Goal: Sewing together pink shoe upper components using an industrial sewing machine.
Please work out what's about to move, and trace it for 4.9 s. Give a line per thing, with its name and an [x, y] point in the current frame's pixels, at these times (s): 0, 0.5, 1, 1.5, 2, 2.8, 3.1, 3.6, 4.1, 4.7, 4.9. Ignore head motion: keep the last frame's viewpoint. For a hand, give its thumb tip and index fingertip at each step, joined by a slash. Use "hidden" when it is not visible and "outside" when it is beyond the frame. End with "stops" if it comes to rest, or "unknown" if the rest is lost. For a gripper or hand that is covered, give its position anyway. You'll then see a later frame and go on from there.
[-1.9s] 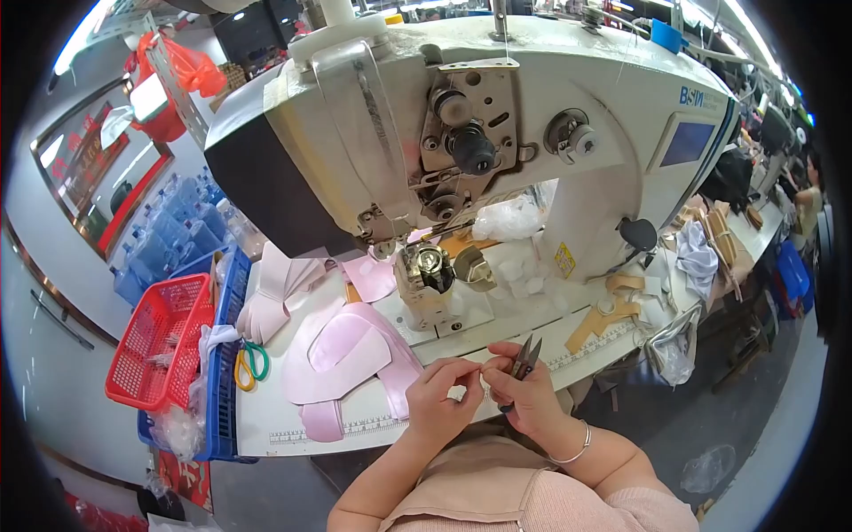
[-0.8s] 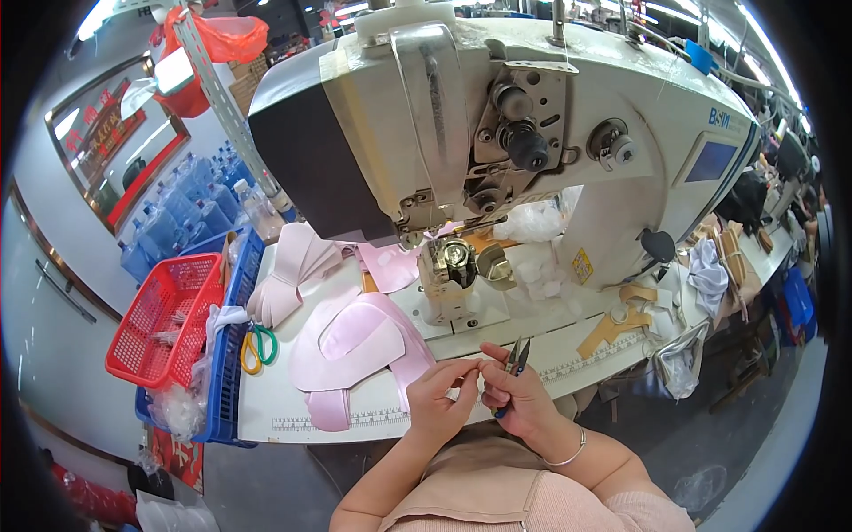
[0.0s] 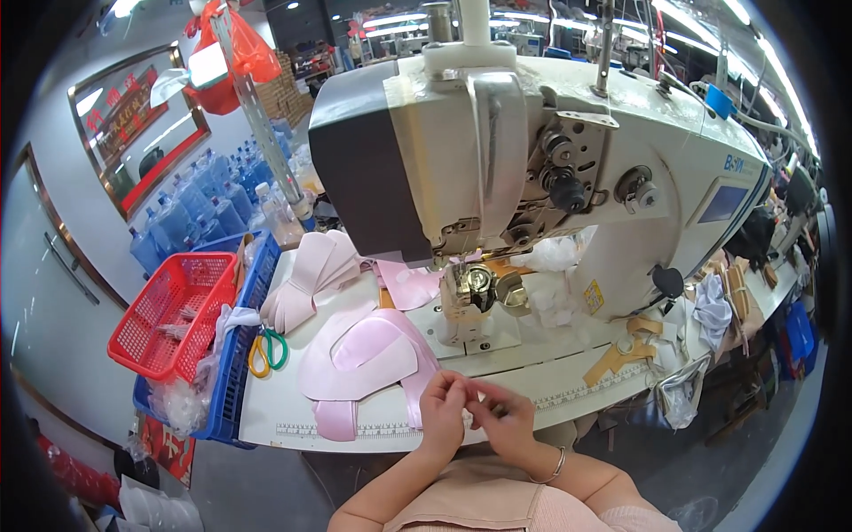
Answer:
black thread snips: [497, 410] [514, 378] [529, 301] [449, 370] [398, 358] [481, 378] [499, 366] [518, 332] [525, 292] [507, 312] [506, 317]
pink shoe upper with pale lining: [359, 356] [359, 356] [359, 356] [359, 356] [359, 350] [391, 364] [419, 355] [462, 307] [465, 304] [455, 301] [456, 302]
metal bobbin cover cap: [511, 291] [511, 291] [481, 282] stops
left hand: [459, 378]/[464, 384] [454, 374]/[456, 356] [432, 329]/[422, 275] [304, 369]/[309, 372] [340, 339]/[326, 327] [400, 403]/[405, 381] [442, 376]/[441, 372] [455, 297]/[454, 298] [451, 296]/[455, 257] [454, 287]/[461, 242] [456, 275]/[463, 238]
right hand: [474, 408]/[467, 385] [495, 371]/[491, 358] [501, 298]/[503, 279] [435, 363]/[434, 358] [387, 362]/[388, 357] [446, 372]/[450, 372] [470, 361]/[471, 368] [502, 312]/[493, 320] [500, 295]/[504, 271] [474, 335]/[478, 275] [475, 338]/[482, 278]

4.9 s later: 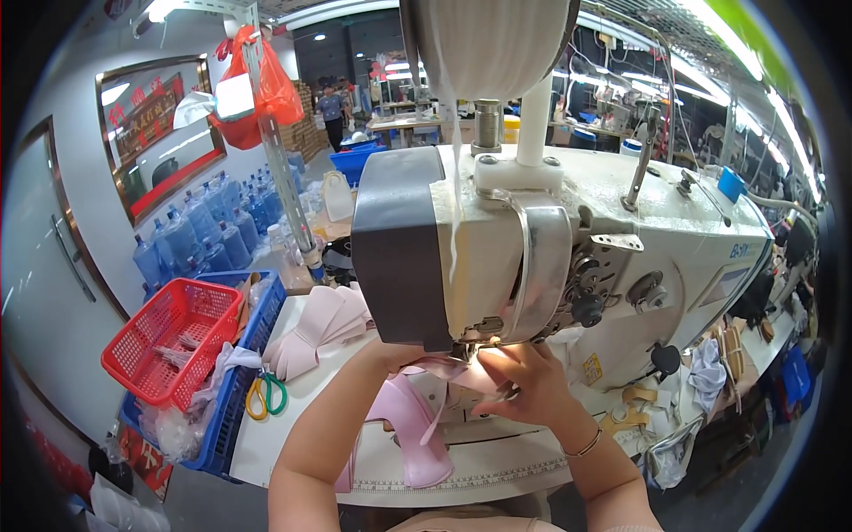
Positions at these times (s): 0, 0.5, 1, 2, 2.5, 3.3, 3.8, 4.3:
black thread snips: [510, 392] [512, 392] [515, 379] [504, 396] [495, 424] [539, 409] [564, 400] hidden
pink shoe upper with pale lining: [462, 374] [454, 368] [457, 368] [465, 417] [463, 420] [488, 413] [456, 389] [467, 392]
left hand: [465, 350]/[473, 312] [460, 359]/[466, 314] [452, 347]/[457, 333] [451, 359]/[452, 361] [449, 352]/[452, 354] [444, 356]/[448, 359] [461, 400]/[468, 401] [467, 402]/[474, 400]
right hand: [478, 409]/[490, 355] [516, 378]/[493, 361] [519, 368]/[495, 351] [506, 380]/[489, 365] [488, 404]/[484, 388] [505, 367]/[486, 352] [569, 383]/[559, 364] [668, 376]/[674, 360]

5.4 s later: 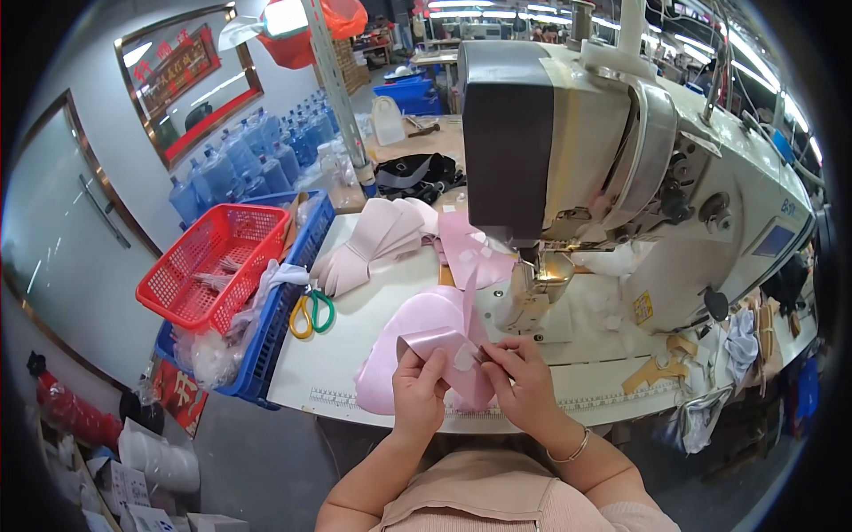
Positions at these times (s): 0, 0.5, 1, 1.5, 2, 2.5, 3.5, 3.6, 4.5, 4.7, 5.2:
black thread snips: [485, 356] [486, 371] [484, 373] [483, 372] [497, 409] [473, 391] [478, 395] [505, 392] [554, 415] [579, 404] [590, 358]
pink shoe upper with pale lining: [449, 348] [450, 348] [451, 350] [453, 349] [462, 350] [445, 355] [445, 360] [433, 329] hidden hidden hidden
left hand: [437, 351]/[439, 336] [445, 353]/[443, 338] [453, 359]/[449, 343] [457, 362]/[453, 345] [460, 365]/[456, 344] [441, 392]/[433, 346] [432, 390]/[438, 369] [413, 343]/[424, 323] [436, 242]/[428, 230] [455, 318]/[458, 316] [493, 445]/[505, 429]
right hand: [491, 366]/[488, 346] [493, 380]/[492, 363] [488, 382]/[490, 366] [491, 381]/[491, 368] [488, 406]/[485, 393] [479, 399]/[475, 380] [480, 399]/[481, 390] [497, 399]/[496, 389] [555, 411]/[552, 401] [567, 401]/[570, 390] [580, 312]/[578, 310]

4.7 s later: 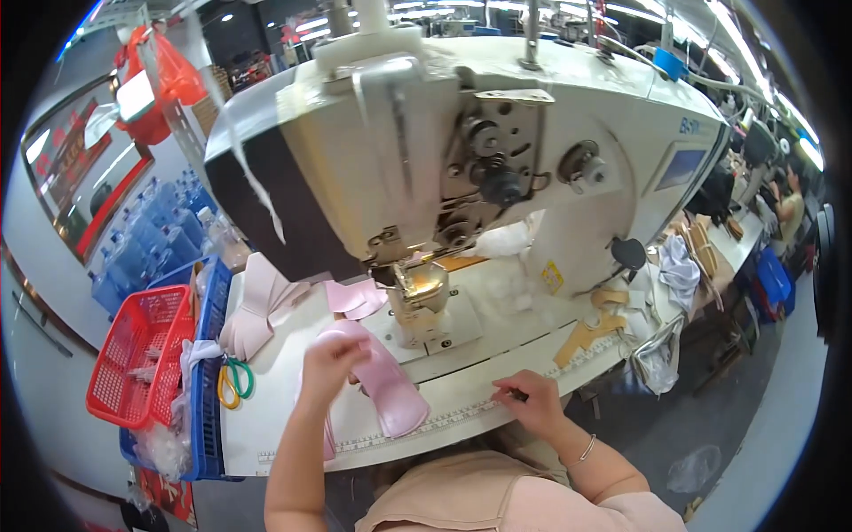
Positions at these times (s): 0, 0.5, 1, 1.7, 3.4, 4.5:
black thread snips: [515, 394] [510, 346] [504, 299] [500, 343] [466, 337] [458, 337]
pink satin shoe upper: [378, 366] [378, 366] [330, 363] [317, 412] [402, 324] [396, 307]
left hand: [360, 349]/[363, 345] [442, 458]/[448, 440] [330, 411]/[309, 404] [318, 401]/[326, 392] [397, 291]/[400, 278] [399, 299]/[401, 291]
right hand: [501, 394]/[500, 384] [490, 301]/[488, 299] [494, 304]/[493, 295] [478, 358]/[477, 354] [455, 328]/[449, 315] [455, 315]/[440, 308]

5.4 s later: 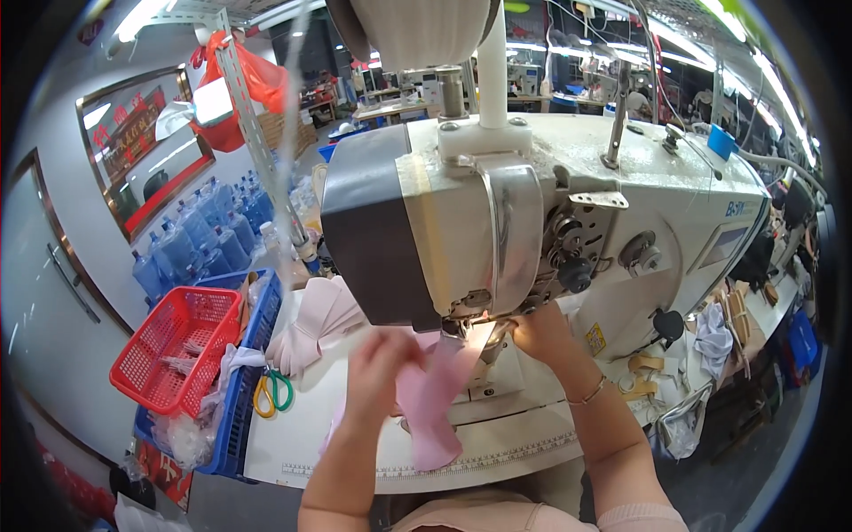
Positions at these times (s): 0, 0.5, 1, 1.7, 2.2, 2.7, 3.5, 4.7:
black thread snips: [508, 383] [513, 382] [537, 326] [550, 343] [553, 363] [571, 360] [594, 355] [578, 367]
pink satin shoe upper: [450, 366] [474, 380] [496, 380] [491, 372] [491, 370] hidden hidden hidden
stack of pink satin shoe uppers: [421, 412] [421, 412] [421, 412] [421, 412] [421, 412] [421, 412] [421, 412] [391, 387]
left hand: [426, 356]/[435, 359] [445, 335]/[448, 343] [446, 342]/[453, 357] [439, 368]/[445, 379] [436, 367]/[452, 377] [393, 273]/[392, 268] [513, 426]/[516, 412] [378, 387]/[356, 361]
right hand: [512, 326]/[498, 315] [490, 380]/[481, 364] [513, 332]/[506, 329] [530, 315]/[519, 316] [539, 348]/[532, 337] [541, 290]/[542, 287] [578, 366]/[580, 363] [575, 370]/[572, 362]

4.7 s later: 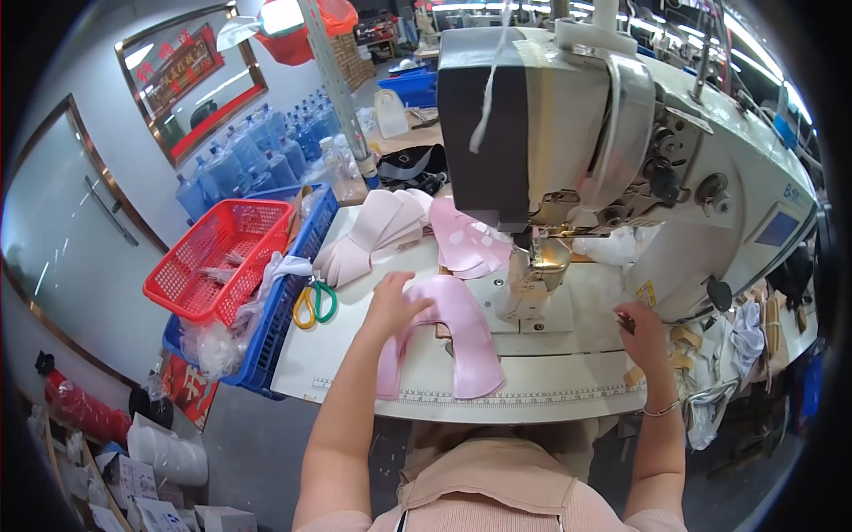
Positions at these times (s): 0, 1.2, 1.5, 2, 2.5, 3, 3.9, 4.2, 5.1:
black thread snips: [626, 322] [556, 351] [556, 358] [556, 370] [555, 383] [553, 383] [527, 367] [500, 358] [568, 318]
stack of pink satin shoe uppers: [443, 306] [362, 351] [279, 299] [328, 286] [413, 384] [422, 377] [399, 339] stops
pink satin shoe upper: hidden hidden hidden hidden [425, 386] [424, 383] [424, 339] [458, 359] [524, 323]
left hand: [425, 309]/[407, 280] [304, 374]/[309, 358] [229, 313]/[234, 292] [314, 313]/[317, 284] [377, 358]/[352, 348] [382, 348]/[361, 336] [408, 339]/[409, 323] [439, 364]/[440, 342] [502, 268]/[500, 255]
right hand: [623, 324]/[621, 316] [557, 347]/[550, 336] [425, 434]/[422, 434] [438, 440]/[447, 438] [537, 395]/[535, 391] [533, 395]/[531, 390] [501, 374]/[505, 370] [467, 363]/[476, 361] [543, 319]/[540, 325]

